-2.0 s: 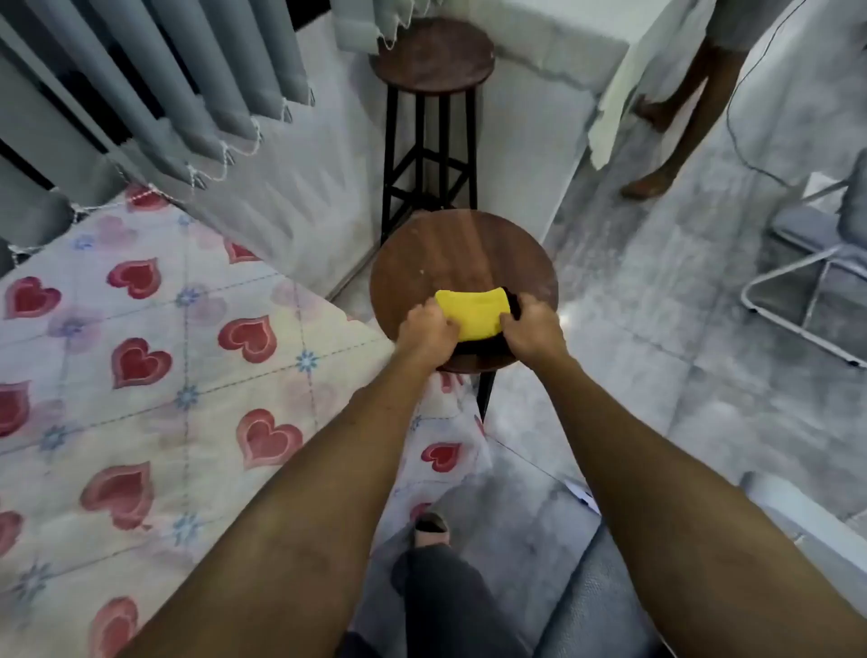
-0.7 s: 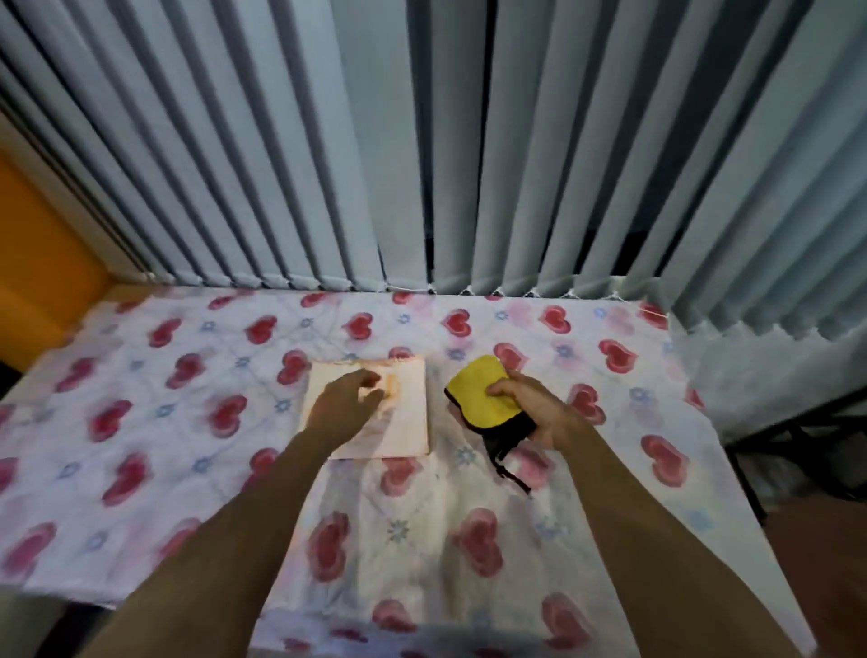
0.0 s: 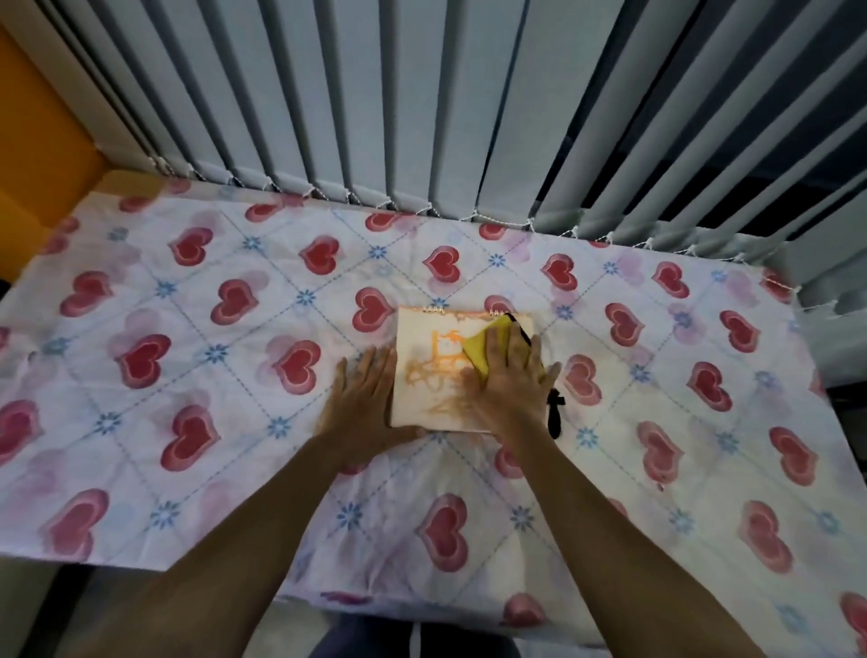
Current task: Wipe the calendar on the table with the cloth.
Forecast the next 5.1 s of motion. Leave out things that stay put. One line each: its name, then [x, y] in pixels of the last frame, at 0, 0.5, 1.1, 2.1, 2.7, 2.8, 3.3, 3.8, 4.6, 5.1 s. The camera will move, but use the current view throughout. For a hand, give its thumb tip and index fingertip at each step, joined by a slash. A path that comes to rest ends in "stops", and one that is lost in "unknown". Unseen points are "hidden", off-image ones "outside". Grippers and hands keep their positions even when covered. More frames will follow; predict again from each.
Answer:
yellow cloth with black trim: [496, 349] [493, 354] [448, 337] [426, 383] [461, 415] [506, 418] [525, 389] [532, 411] [406, 326] [424, 325]
left hand: [425, 429]/[390, 352] [424, 427]/[398, 360] [427, 424]/[390, 360] [429, 426]/[392, 359] [423, 433]/[391, 347] [423, 433]/[391, 347] [478, 411]/[452, 355] [478, 410]/[451, 353] [401, 394]/[352, 345] [400, 393]/[349, 344]
right hand: [470, 366]/[495, 327] [487, 373]/[493, 334] [428, 356]/[446, 308] [419, 408]/[407, 373] [463, 440]/[440, 405] [508, 443]/[489, 402] [526, 404]/[516, 370] [532, 433]/[522, 392] [406, 346]/[395, 314] [422, 347]/[413, 313]

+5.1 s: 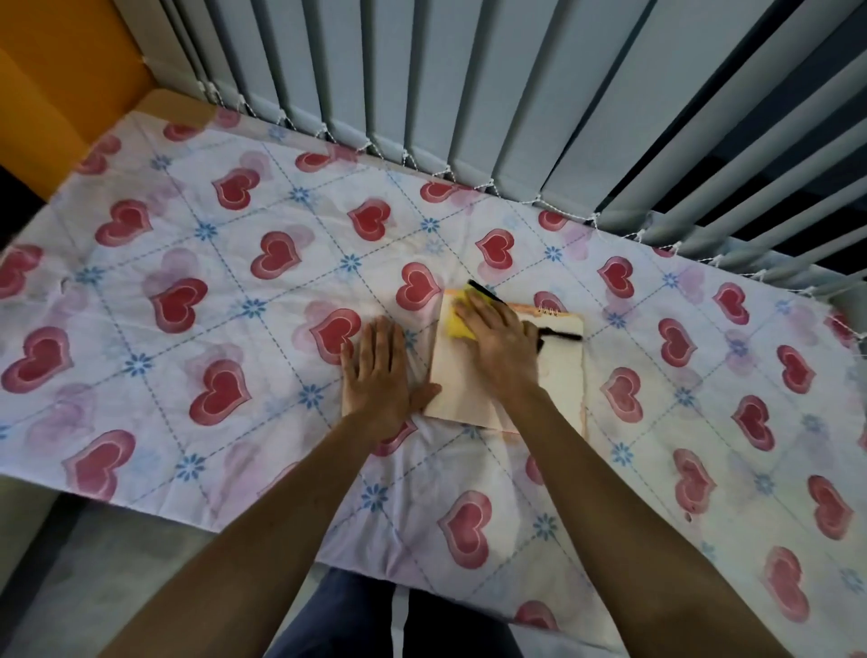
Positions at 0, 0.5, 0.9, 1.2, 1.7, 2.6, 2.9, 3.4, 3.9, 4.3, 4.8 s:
yellow cloth with black trim: [470, 312] [454, 310] [540, 338] [527, 368] [484, 419] [573, 438] [574, 420] [562, 400] [545, 367] [520, 326] [475, 320]
left hand: [435, 379]/[389, 320] [436, 380]/[394, 321] [444, 383]/[450, 325] [441, 385]/[447, 314] [437, 366]/[447, 314] [448, 370]/[452, 310] [512, 419]/[503, 351] [510, 418]/[502, 350] [474, 387]/[453, 323] [435, 399]/[400, 335] [437, 399]/[400, 334]
right hand: [464, 334]/[460, 297] [451, 329]/[439, 297] [539, 366]/[544, 317] [533, 397]/[517, 351] [490, 451]/[465, 407] [591, 473]/[555, 424] [584, 445]/[557, 400] [567, 432]/[546, 387] [554, 393]/[533, 351] [527, 349]/[502, 313] [483, 344]/[456, 304]

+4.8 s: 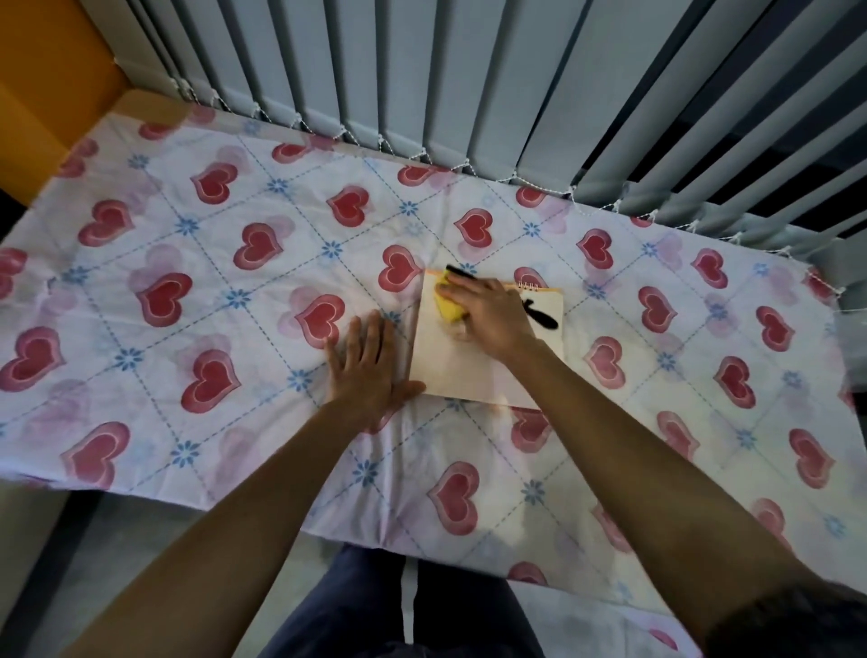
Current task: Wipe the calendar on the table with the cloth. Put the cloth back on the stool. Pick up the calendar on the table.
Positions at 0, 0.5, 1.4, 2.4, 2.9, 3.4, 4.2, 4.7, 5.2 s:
yellow cloth with black trim: [457, 297] [448, 303] [612, 433] outside outside outside hidden hidden hidden
left hand: [423, 376]/[384, 315] [426, 379]/[409, 311] [519, 360]/[492, 356] outside outside outside [465, 333]/[449, 296] [429, 328]/[413, 322] [446, 290]/[417, 293]
right hand: [466, 320]/[437, 283] [461, 324]/[428, 291] [586, 422]/[603, 398] outside outside outside [562, 337]/[581, 305] [558, 342]/[562, 346] [580, 304]/[568, 321]

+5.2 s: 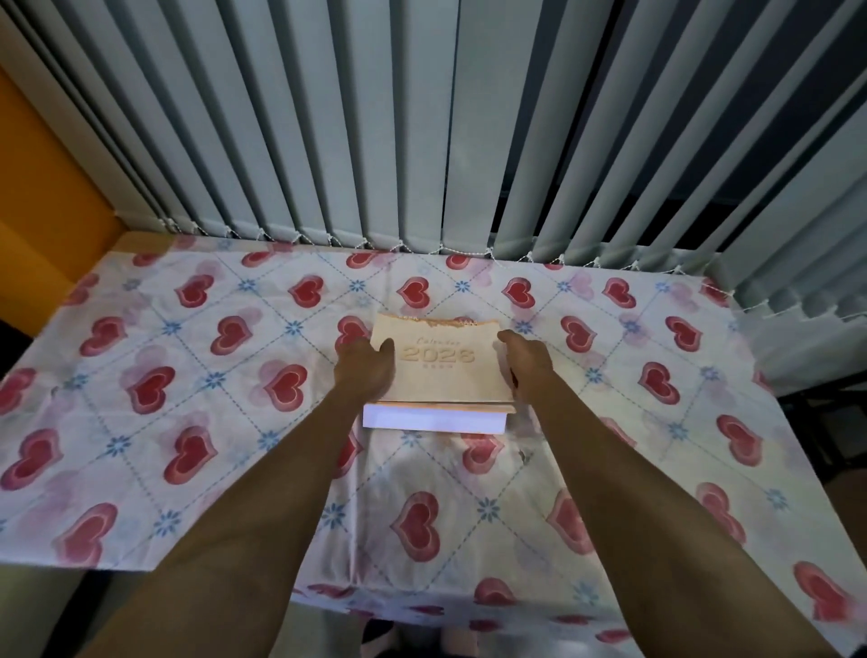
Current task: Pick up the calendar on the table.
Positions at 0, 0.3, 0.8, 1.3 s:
cream 2026 desk calendar: [438, 368] [442, 314] [445, 362] [445, 363]
left hand: [386, 342]/[366, 350] [378, 287]/[369, 297] [384, 338]/[368, 337] [368, 324]/[380, 334]
right hand: [497, 335]/[494, 351] [519, 288]/[509, 313] [524, 341]/[504, 345] [526, 334]/[512, 329]

